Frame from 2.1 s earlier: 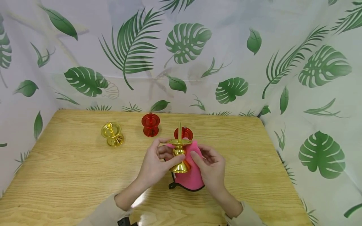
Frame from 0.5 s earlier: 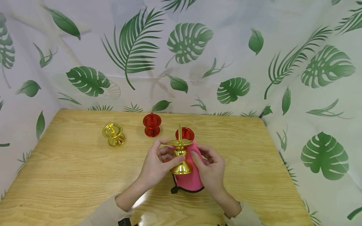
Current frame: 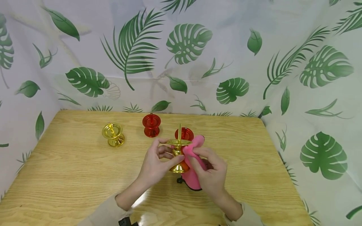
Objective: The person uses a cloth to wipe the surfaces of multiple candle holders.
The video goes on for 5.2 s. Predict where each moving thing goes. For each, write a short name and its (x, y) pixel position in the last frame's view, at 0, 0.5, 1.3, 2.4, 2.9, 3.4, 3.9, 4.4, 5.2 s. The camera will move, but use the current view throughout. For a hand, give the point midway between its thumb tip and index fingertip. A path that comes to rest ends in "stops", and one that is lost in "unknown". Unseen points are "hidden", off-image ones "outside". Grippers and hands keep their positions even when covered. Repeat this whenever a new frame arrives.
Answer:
gold candle holder: (179, 154) (180, 155) (180, 156) (179, 157) (179, 158) (169, 156) (151, 154) (148, 157) (150, 157)
pink cloth with black trim: (193, 166) (194, 166) (194, 169) (192, 173) (192, 172) (196, 169) (206, 168) (209, 169) (210, 169)
left hand: (183, 146) (184, 145) (185, 146) (184, 148) (184, 149) (174, 147) (158, 147) (155, 150) (148, 141)
right hand: (196, 151) (199, 149) (198, 149) (197, 148) (197, 151) (206, 149) (218, 146) (221, 147) (222, 148)

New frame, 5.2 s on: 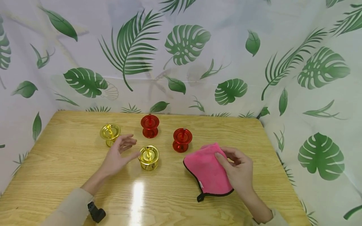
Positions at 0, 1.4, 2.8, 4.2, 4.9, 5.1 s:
red candle holder: (150, 126) (150, 126) (153, 128) (175, 168) stops
pink cloth with black trim: (208, 170) (209, 169) (206, 163) (203, 176) (192, 157) (189, 160)
left hand: (147, 141) (159, 122) (167, 126) (189, 164) (187, 165) (186, 164)
right hand: (220, 148) (220, 148) (218, 144) (194, 158) (192, 168) (195, 170)

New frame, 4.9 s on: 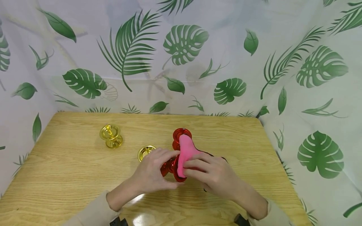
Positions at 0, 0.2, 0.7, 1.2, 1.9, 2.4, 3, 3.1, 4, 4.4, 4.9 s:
red candle holder: (172, 167) (171, 168) (170, 166) (171, 167) (168, 166) (171, 169) (169, 168) (169, 168) (167, 161) (171, 161) (170, 164)
pink cloth with black trim: (191, 157) (188, 160) (191, 171) (193, 178) (197, 186) (194, 183) (187, 174) (185, 163) (201, 174) (195, 181) (192, 182)
left hand: (186, 164) (185, 164) (184, 163) (186, 163) (180, 163) (186, 164) (184, 165) (185, 166) (180, 157) (185, 156) (185, 158)
right hand: (191, 168) (195, 170) (195, 170) (187, 169) (194, 167) (187, 164) (183, 167) (184, 170) (205, 157) (195, 161) (192, 159)

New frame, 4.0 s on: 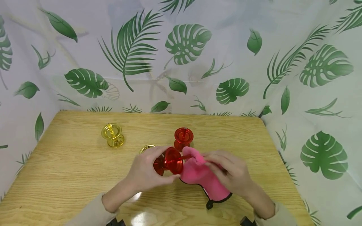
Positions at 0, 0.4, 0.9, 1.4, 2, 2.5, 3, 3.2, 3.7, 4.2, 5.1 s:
pink cloth with black trim: (204, 176) (197, 183) (194, 184) (192, 189) (191, 184) (199, 178) (191, 187) (190, 189) (193, 184) (197, 180) (198, 178)
left hand: (182, 158) (187, 157) (187, 159) (184, 156) (186, 159) (184, 157) (186, 158) (186, 158) (186, 159) (186, 159) (186, 151)
right hand: (207, 159) (197, 162) (194, 161) (189, 164) (190, 167) (201, 159) (190, 163) (189, 161) (192, 167) (201, 160) (204, 163)

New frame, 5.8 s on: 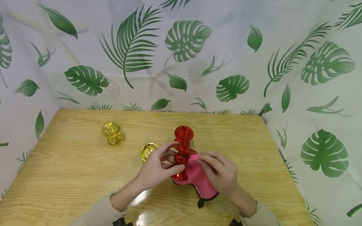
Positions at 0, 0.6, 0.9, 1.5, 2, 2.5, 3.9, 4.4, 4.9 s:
red candle holder: (181, 161) (179, 160) (178, 161) (180, 161) (179, 162) (179, 161) (185, 168) (189, 170) (187, 170)
pink cloth with black trim: (199, 176) (196, 174) (194, 175) (199, 175) (195, 178) (196, 178) (211, 163) (207, 163) (197, 160)
left hand: (188, 151) (186, 150) (185, 151) (187, 152) (187, 153) (186, 151) (190, 163) (192, 166) (190, 166)
right hand: (202, 155) (196, 154) (192, 154) (201, 156) (193, 157) (197, 158) (214, 144) (203, 146) (198, 157)

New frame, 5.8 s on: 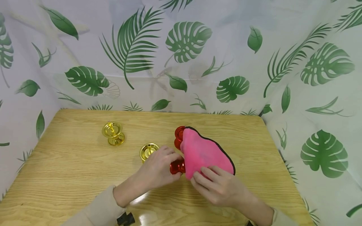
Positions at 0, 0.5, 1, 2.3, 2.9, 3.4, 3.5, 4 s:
red candle holder: (179, 166) (180, 169) (180, 167) (185, 171) (181, 168) (184, 168) (183, 167) (180, 152)
pink cloth with black trim: (204, 154) (194, 153) (192, 152) (192, 157) (199, 154) (203, 158) (202, 158) (206, 161)
left hand: (187, 163) (189, 165) (187, 162) (189, 166) (189, 165) (188, 165) (187, 164) (187, 150)
right hand: (199, 174) (195, 164) (193, 164) (194, 160) (198, 170) (210, 148) (213, 145) (220, 139)

